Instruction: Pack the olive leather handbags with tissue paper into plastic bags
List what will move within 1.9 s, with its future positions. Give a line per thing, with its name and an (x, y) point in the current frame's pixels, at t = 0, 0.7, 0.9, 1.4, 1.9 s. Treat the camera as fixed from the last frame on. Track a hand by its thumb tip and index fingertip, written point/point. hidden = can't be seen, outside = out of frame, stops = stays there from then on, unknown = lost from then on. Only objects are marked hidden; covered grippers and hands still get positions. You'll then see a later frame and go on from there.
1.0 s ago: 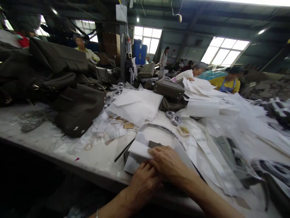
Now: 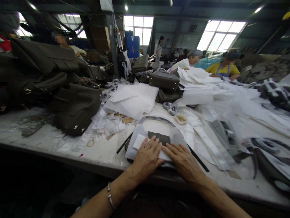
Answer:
olive leather handbag in tissue: (156, 147) (156, 147) (155, 147) (151, 146) (147, 144)
left hand: (164, 160)/(163, 146) (159, 159)/(163, 150) (162, 168)/(165, 155) (160, 159)/(167, 153) (157, 160)/(169, 156)
right hand: (176, 158)/(162, 148) (170, 168)/(165, 152) (172, 168)/(166, 152) (175, 167)/(170, 152) (175, 151)/(176, 133)

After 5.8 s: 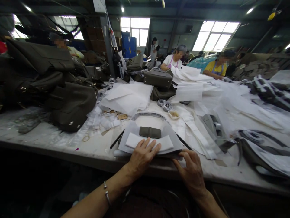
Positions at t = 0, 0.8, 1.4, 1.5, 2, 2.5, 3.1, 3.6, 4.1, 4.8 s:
olive leather handbag in tissue: (150, 140) (148, 141) (145, 136) (146, 135) (143, 135) (143, 133) (143, 134) (144, 136) (142, 138) (140, 137)
folded white foam pad: (149, 144) (148, 143) (143, 137) (143, 136) (140, 138) (139, 136) (139, 136) (141, 139) stops
long white tissue strip: (198, 135) (198, 135) (198, 135) (198, 135) (198, 135) (198, 135) (196, 133) (204, 136) (183, 135) (156, 133)
left hand: (153, 152)/(160, 145) (154, 153)/(158, 145) (147, 146)/(153, 138) (148, 146)/(152, 137) (143, 145)/(150, 139) (142, 145)/(150, 139) (141, 145)/(152, 140) (142, 147)/(153, 143) (145, 149)/(153, 144) (146, 150)/(154, 144)
right hand: (177, 158)/(180, 156) (163, 157)/(159, 147) (159, 144)/(154, 138) (158, 142)/(154, 138) (164, 130)/(162, 126) (172, 118)/(171, 116) (199, 137)/(198, 136) (205, 131)/(204, 134) unknown

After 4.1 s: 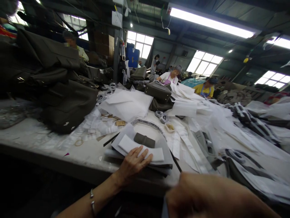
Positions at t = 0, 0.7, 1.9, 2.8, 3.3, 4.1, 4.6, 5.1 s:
olive leather handbag in tissue: (142, 148) (140, 147) (140, 148) (142, 145) (141, 140) (142, 143) (143, 146) (144, 145)
folded white foam pad: (141, 151) (141, 150) (142, 151) (136, 140) (135, 138) (141, 144) (143, 148) (142, 148)
long white tissue strip: (178, 150) (153, 145) (152, 158) (147, 146) (149, 143) (156, 180) (170, 177) (154, 157)
left hand: (144, 160)/(152, 156) (146, 161)/(154, 155) (148, 162)/(155, 156) (135, 147)/(145, 141) (134, 146)/(143, 140) (145, 153)/(154, 147) (149, 162)/(156, 155) (145, 159)/(151, 151)

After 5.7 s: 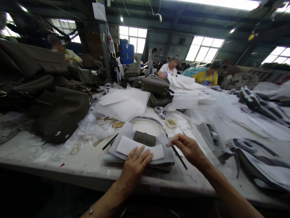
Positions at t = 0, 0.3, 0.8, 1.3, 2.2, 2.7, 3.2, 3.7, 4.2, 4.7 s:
long white tissue strip: (166, 147) (157, 156) (155, 158) (155, 162) (156, 167) (156, 174) (156, 175) (162, 157) (161, 155) (161, 155)
left hand: (145, 162)/(153, 155) (150, 163)/(155, 156) (150, 166)/(157, 156) (153, 165)/(161, 158) (154, 166)/(161, 159) (154, 166)/(160, 159) (155, 169)/(161, 159) (157, 166)/(162, 158) (158, 164)/(162, 157) (156, 165)/(160, 155)
right hand: (171, 141)/(169, 146) (161, 163)/(155, 161) (161, 169)/(155, 168) (156, 138)/(153, 135) (171, 185)/(168, 183) (166, 189)/(159, 192) (161, 188)/(157, 190) (162, 122)/(157, 112) (161, 134)/(157, 128) (167, 147)/(161, 142)

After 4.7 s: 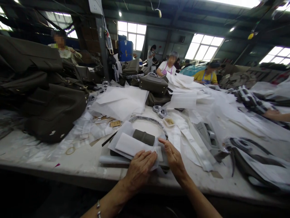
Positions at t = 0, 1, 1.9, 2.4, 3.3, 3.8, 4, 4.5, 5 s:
long white tissue strip: (159, 154) (156, 175) (156, 170) (158, 153) (159, 157) (159, 155) stops
piece of clear tape: hidden hidden hidden hidden hidden hidden hidden (232, 148) (207, 155)
left hand: (154, 164)/(158, 155) (153, 165)/(159, 159) (152, 166)/(158, 162) (156, 164)/(156, 165) (156, 169)/(161, 164) stops
right hand: (166, 147)/(160, 141) (164, 186)/(155, 184) (166, 178)/(155, 178) (158, 159)/(156, 163) (159, 153)/(161, 156) (205, 139)/(206, 140) unknown

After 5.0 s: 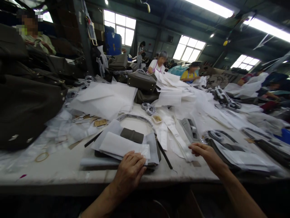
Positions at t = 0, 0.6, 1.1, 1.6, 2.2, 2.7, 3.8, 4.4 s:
olive leather handbag in tissue: (129, 145) (127, 147) (128, 146) (128, 146) (128, 143) (134, 143) (135, 143) (131, 148)
folded white foam pad: (125, 148) (125, 149) (126, 148) (126, 148) (124, 146) (132, 147) (136, 147) (130, 151)
long white tissue strip: (146, 151) (137, 156) (137, 152) (137, 150) (136, 141) (148, 148) stops
piece of clear tape: (189, 149) (140, 151) (142, 148) (143, 151) hidden hidden hidden hidden
left hand: (144, 165)/(148, 162) (144, 168)/(148, 162) (144, 167)/(147, 162) (144, 167)/(147, 162) (114, 141)/(117, 137) (123, 163)/(127, 147) (121, 158)/(126, 148) (108, 162)/(116, 153)
right hand: (191, 147)/(190, 151) (145, 155)/(145, 154) (144, 152)/(145, 141) (144, 136)/(143, 123) (142, 156)/(137, 145) (140, 155)/(130, 144) (129, 160)/(126, 147) (118, 161)/(115, 156)

